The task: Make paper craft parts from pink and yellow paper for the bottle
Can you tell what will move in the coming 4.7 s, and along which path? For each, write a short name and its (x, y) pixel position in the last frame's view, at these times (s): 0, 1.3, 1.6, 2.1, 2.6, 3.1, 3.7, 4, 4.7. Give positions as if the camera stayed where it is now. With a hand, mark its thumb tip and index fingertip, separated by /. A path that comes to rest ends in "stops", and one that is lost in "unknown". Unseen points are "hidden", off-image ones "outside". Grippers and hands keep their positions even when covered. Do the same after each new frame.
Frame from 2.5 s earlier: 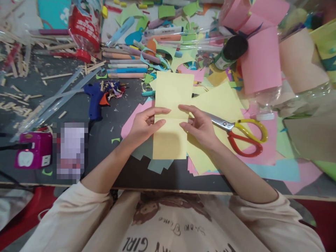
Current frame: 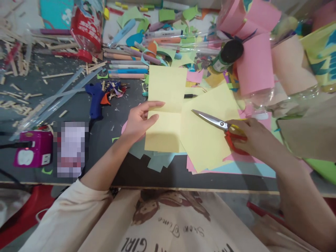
scissors with red and yellow handles: (227, 127) hidden hidden (219, 130) (219, 131) (215, 131) (217, 131) (216, 132) (210, 132)
small yellow paper sheet: (166, 104) (172, 105) (175, 107) (175, 106) (176, 107) (176, 108) (176, 108) (175, 108) (178, 109)
yellow paper offcut: (163, 135) (164, 139) (166, 141) (167, 141) (167, 142) (167, 144) (166, 144) (167, 144) (169, 146)
left hand: (157, 116)/(162, 105) (159, 119)/(165, 110) (161, 122)/(168, 113) (162, 122)/(169, 113) (163, 123)/(170, 113) (165, 124)/(171, 114) (166, 124)/(172, 115) (169, 125)/(173, 116) (170, 127)/(176, 117)

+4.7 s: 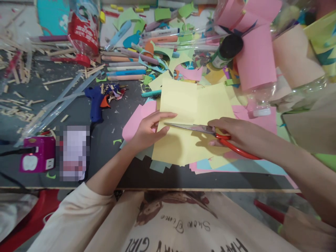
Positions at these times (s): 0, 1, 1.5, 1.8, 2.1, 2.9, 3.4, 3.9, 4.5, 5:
scissors with red and yellow handles: (212, 131) (217, 127) (232, 130) (228, 128) (222, 126) stops
small yellow paper sheet: (177, 109) (163, 93) (163, 94) (158, 94) (162, 96) (173, 123) (175, 119) (177, 122) stops
left hand: (170, 127)/(176, 116) (169, 124)/(173, 105) (165, 119)/(168, 104) (158, 111)/(157, 109) (157, 112)/(148, 99) (162, 114)/(162, 107) (169, 121)/(169, 114) (170, 124)/(175, 124) (174, 125)/(173, 124) (172, 124)/(171, 123)
right hand: (206, 142)/(210, 136) (216, 131)/(217, 131) (232, 136)/(231, 134) unknown

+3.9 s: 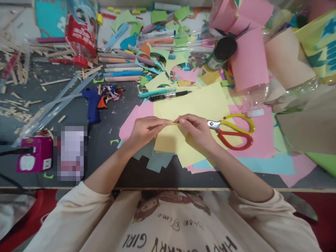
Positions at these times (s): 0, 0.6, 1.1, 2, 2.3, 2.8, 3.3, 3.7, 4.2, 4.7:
left hand: (166, 125)/(171, 124) (170, 125)/(170, 124) (168, 124)/(168, 124) (163, 121)/(163, 118) (167, 125)/(168, 122) (169, 126)/(170, 126) (169, 127)/(170, 124) (170, 126)/(171, 124) (171, 126)/(170, 130) (171, 126)/(166, 130)
right hand: (177, 119)/(175, 124) (173, 127)/(173, 125) (174, 126)/(173, 126) (178, 122)/(180, 121) (176, 124)/(176, 124) (173, 127)/(173, 126) stops

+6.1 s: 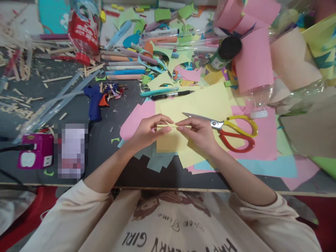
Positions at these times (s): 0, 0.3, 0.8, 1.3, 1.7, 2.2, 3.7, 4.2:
left hand: (175, 128)/(173, 126) (175, 127)/(171, 129) (176, 129)/(173, 128) (173, 125)/(170, 127) (174, 127)/(172, 129) (167, 123)/(167, 122) (167, 122)/(167, 122) (171, 125)/(172, 126)
right hand: (175, 127)/(174, 127) (174, 128)/(173, 129) (174, 125)/(176, 129) (174, 127)/(175, 127) (174, 127)/(175, 128) (177, 124)/(178, 126) (180, 123)/(182, 121) (178, 125)/(177, 125)

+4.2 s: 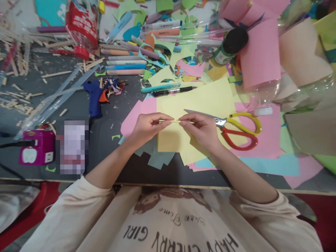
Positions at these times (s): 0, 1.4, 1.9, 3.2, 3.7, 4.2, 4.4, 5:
left hand: (173, 121)/(174, 123) (172, 121)/(166, 125) (172, 121)/(167, 124) (167, 117)/(167, 120) (168, 115)/(169, 113) (166, 116)/(169, 113) (166, 117)/(169, 114) (169, 119)/(171, 117)
right hand: (179, 122)/(178, 122) (180, 121)/(179, 125) (179, 121)/(180, 126) (183, 118)/(181, 119) (183, 117)/(181, 118) (183, 119)/(184, 114) (182, 120)/(183, 115) (182, 123)/(179, 120)

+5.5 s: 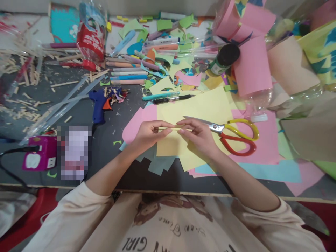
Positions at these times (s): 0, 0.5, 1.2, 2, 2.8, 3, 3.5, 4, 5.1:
right hand: (177, 131)/(176, 127) (177, 131)/(176, 132) (176, 131)/(176, 129) (176, 130)/(177, 134) (177, 128)/(179, 135) (175, 129)/(177, 136) (176, 130)/(177, 133) (175, 131)/(176, 137) (180, 128)/(187, 140)

